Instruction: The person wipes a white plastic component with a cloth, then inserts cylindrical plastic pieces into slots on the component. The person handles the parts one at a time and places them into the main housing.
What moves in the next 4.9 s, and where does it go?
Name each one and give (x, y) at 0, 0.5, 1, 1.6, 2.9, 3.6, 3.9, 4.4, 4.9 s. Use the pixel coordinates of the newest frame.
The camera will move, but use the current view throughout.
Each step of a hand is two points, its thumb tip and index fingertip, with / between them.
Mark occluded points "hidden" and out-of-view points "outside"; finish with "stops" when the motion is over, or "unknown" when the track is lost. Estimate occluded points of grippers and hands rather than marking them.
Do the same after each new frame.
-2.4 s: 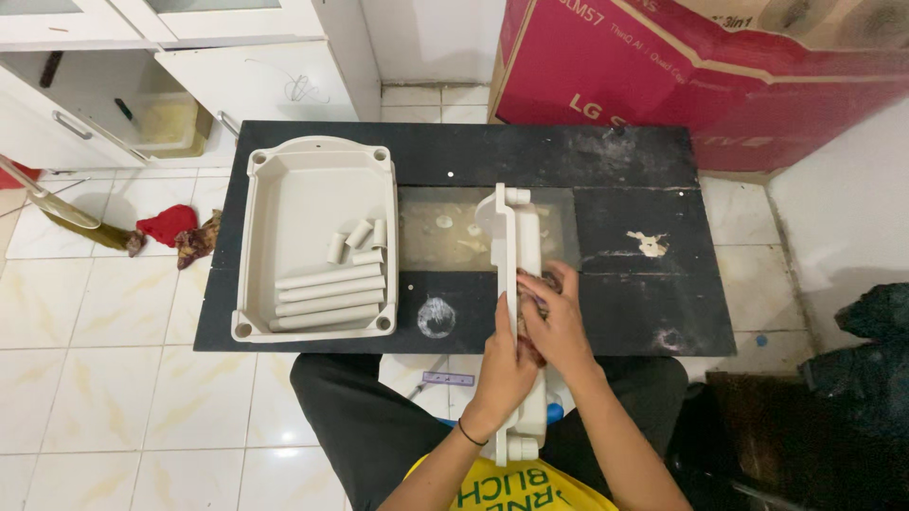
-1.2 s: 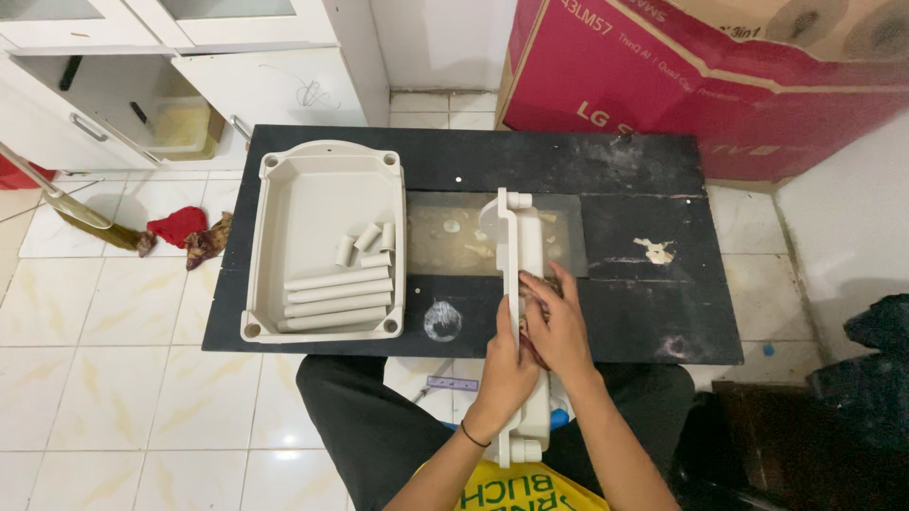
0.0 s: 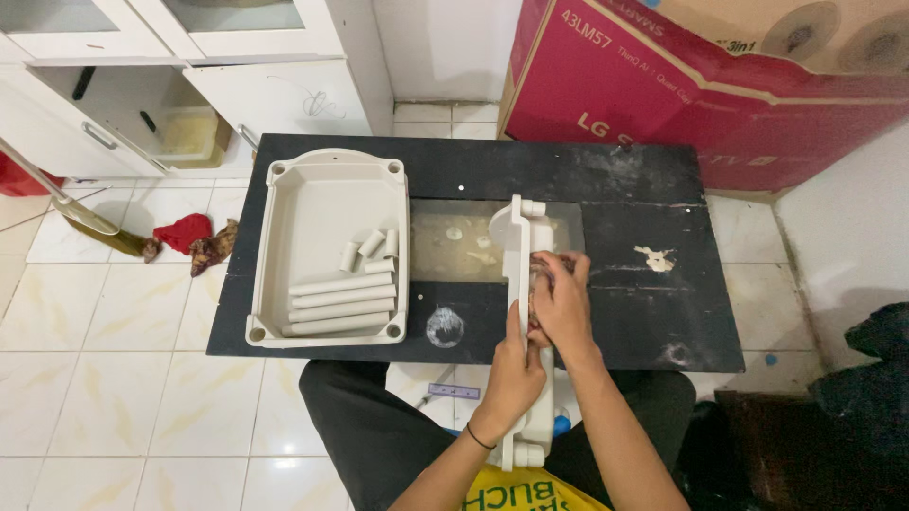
brown and maroon patterned cloth: (540, 288) (537, 275) (531, 289) (533, 275) (525, 298) (538, 291) (538, 296) (544, 312) (527, 319)
left hand: (534, 343)/(519, 296) (532, 343)/(513, 298) (525, 346)/(509, 300) (525, 343)/(506, 297) (529, 340)/(509, 298) (537, 339)/(530, 310) (540, 340)/(529, 313) (541, 346)/(530, 313) (525, 344)/(519, 310)
right hand: (543, 276)/(538, 257) (543, 250)/(538, 229) (529, 274)/(523, 253) (524, 261)/(517, 242) (512, 277)/(509, 272) (525, 271)/(523, 268) (525, 277)/(525, 274) (535, 293)/(530, 292) (513, 300)/(513, 299)

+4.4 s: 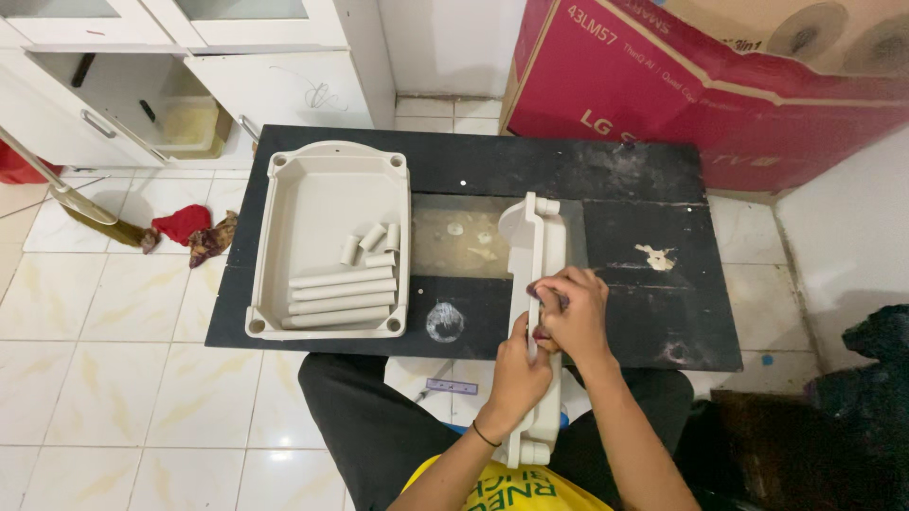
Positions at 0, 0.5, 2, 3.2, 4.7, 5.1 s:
white plastic rack tray: (538, 329) (525, 328) (522, 326) (521, 338) (522, 377) (519, 378)
brown and maroon patterned cloth: (548, 308) (531, 315) (526, 307) (526, 345) (517, 366) (527, 338)
left hand: (544, 342)/(533, 309) (528, 340)/(523, 305) (529, 330)/(524, 305) (475, 275)/(524, 281) (487, 339)/(525, 337) (490, 339)/(527, 337)
right hand: (539, 290)/(534, 288) (517, 296)/(517, 294) (517, 291)/(514, 289) (518, 315)/(521, 307) (520, 350)/(517, 346) (532, 304)/(531, 300)

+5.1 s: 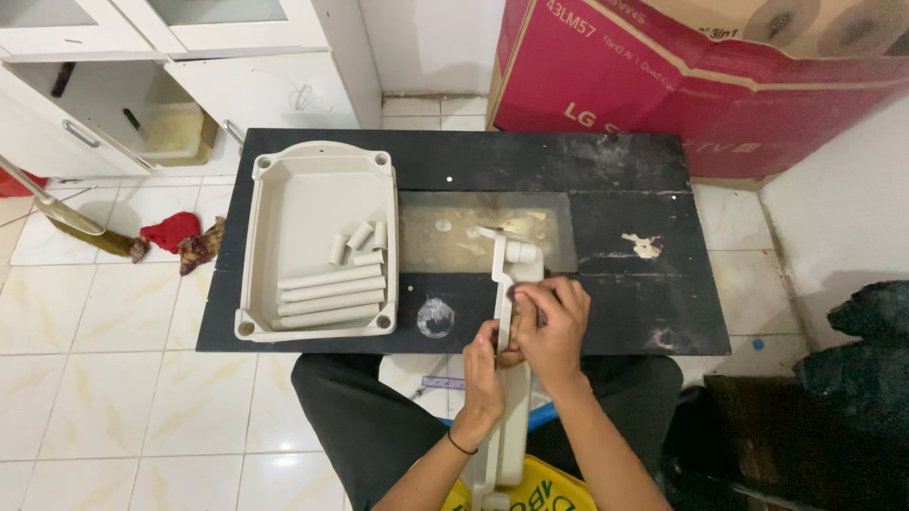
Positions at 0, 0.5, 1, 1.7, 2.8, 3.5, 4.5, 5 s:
white plastic rack tray: (508, 369) (510, 370) (508, 369) (498, 361) (504, 243) (512, 235) (513, 234) (524, 236)
brown and maroon patterned cloth: (516, 329) (518, 350) (518, 321) (507, 369) (501, 331) (509, 303) (509, 332) (504, 338)
left hand: (479, 331)/(516, 329) (482, 329)/(521, 328) (481, 327)/(512, 322) (478, 290)/(494, 318) (467, 267)/(486, 276) (482, 262)/(500, 275) (476, 300)/(496, 298) (489, 267)/(497, 290)
right hand: (519, 295)/(518, 291) (517, 315)/(519, 306) (514, 280)/(520, 275) (505, 329)/(502, 322) (511, 302)/(506, 290) (515, 285)/(518, 271) (518, 308)/(515, 299) (503, 308)/(500, 296)

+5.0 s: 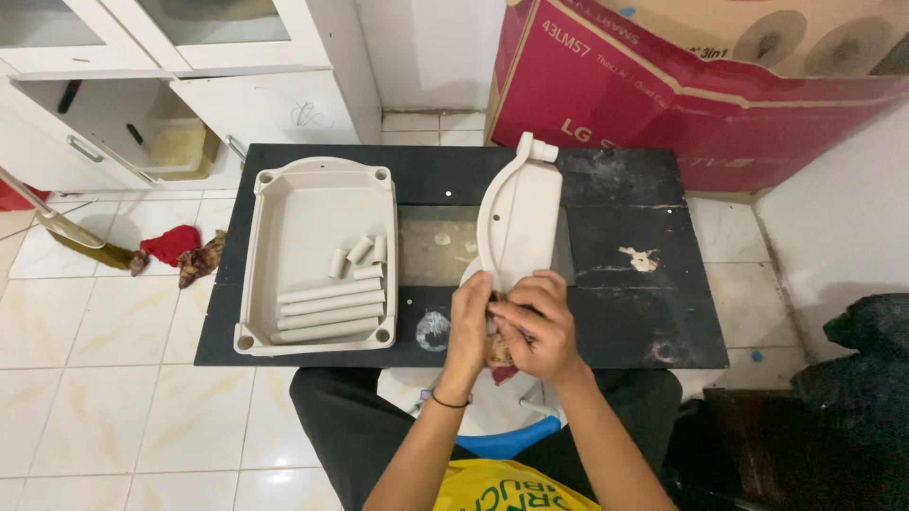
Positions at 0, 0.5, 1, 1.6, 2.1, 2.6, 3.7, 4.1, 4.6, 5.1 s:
white plastic rack tray: (520, 248) (519, 253) (509, 253) (504, 248) (501, 250) (498, 248) (499, 253) (492, 251) (492, 252) (495, 244)
brown and maroon patterned cloth: (500, 349) (505, 350) (508, 301) (508, 299) (509, 287) (504, 303) (514, 313) (511, 303) (514, 228) (512, 293)
left hand: (486, 279)/(494, 302) (469, 280)/(493, 275) (482, 289)/(489, 272) (490, 295)/(496, 282) (484, 289)/(489, 277) (479, 293)/(479, 272) (499, 304)/(490, 281) (495, 300)/(481, 275) (496, 293)/(483, 272) (494, 290)/(486, 272)
right hand: (499, 320)/(496, 307) (499, 310)/(497, 290) (499, 254)/(502, 241) (510, 266)/(504, 244) (501, 249)/(501, 237) (497, 265)/(497, 253) (504, 285)/(500, 270) (503, 266)/(502, 252) (513, 183)/(516, 172) (499, 269)/(500, 254)

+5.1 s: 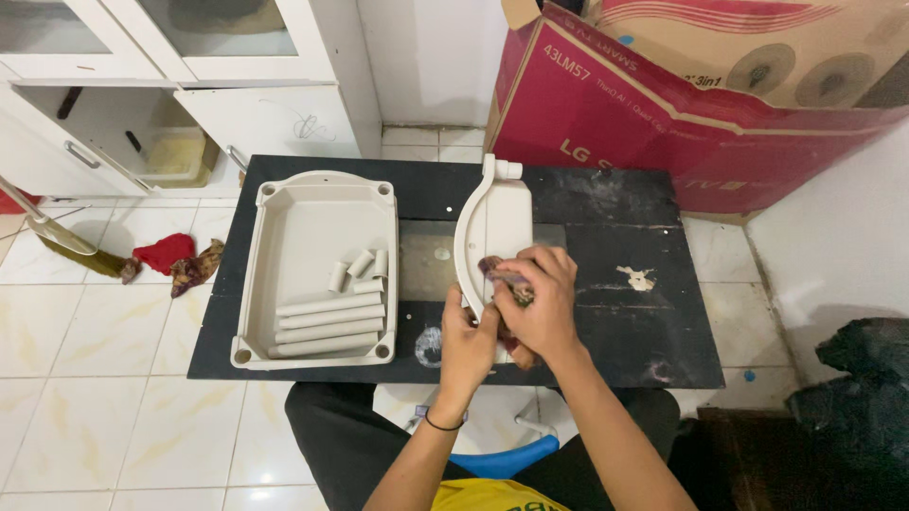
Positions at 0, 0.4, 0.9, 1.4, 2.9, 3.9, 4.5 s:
white plastic rack tray: (496, 260) (487, 261) (506, 273) (510, 271) (501, 269) (494, 286) (508, 293)
brown and maroon patterned cloth: (513, 309) (510, 338) (515, 307) (522, 319) (540, 267) (487, 307) (503, 285)
left hand: (494, 305)/(486, 288) (491, 309)/(480, 290) (508, 321)/(495, 299) (511, 320)/(497, 300) (499, 315)/(488, 301) (494, 338)/(479, 321) (510, 334)/(497, 314)
right hand: (500, 285)/(501, 269) (480, 304)/(478, 294) (475, 269)/(476, 261) (491, 309)/(482, 300) (491, 322)/(475, 318) (457, 294)/(456, 290) (490, 233)/(491, 230)

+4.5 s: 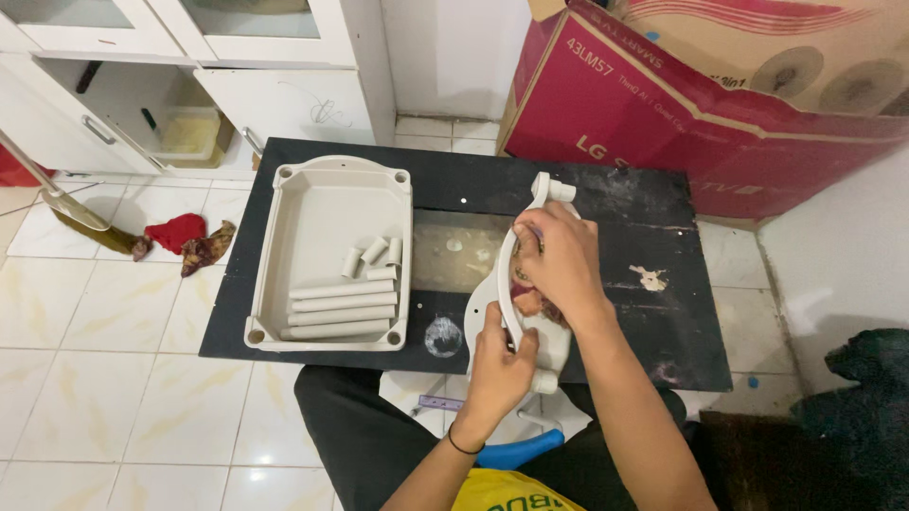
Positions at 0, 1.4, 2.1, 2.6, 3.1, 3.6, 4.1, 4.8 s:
white plastic rack tray: (531, 290) (505, 323) (520, 368) stops
brown and maroon patterned cloth: (527, 281) (497, 343) (528, 320) (544, 289) (553, 293) (554, 287) (561, 289) (561, 289)
left hand: (531, 331)/(518, 311) (466, 299)/(475, 257) (551, 357)/(521, 301) (531, 354)/(519, 300) (517, 347)/(508, 293) (515, 350)/(512, 290) (524, 344)/(520, 289) (524, 349)/(521, 289)
right hand: (517, 228)/(518, 225) (479, 320)/(478, 317) (519, 275)/(517, 268) (506, 304)/(500, 301) (492, 322)/(486, 323) (496, 335)/(485, 337) (498, 333)/(487, 330) (501, 330)/(490, 326)

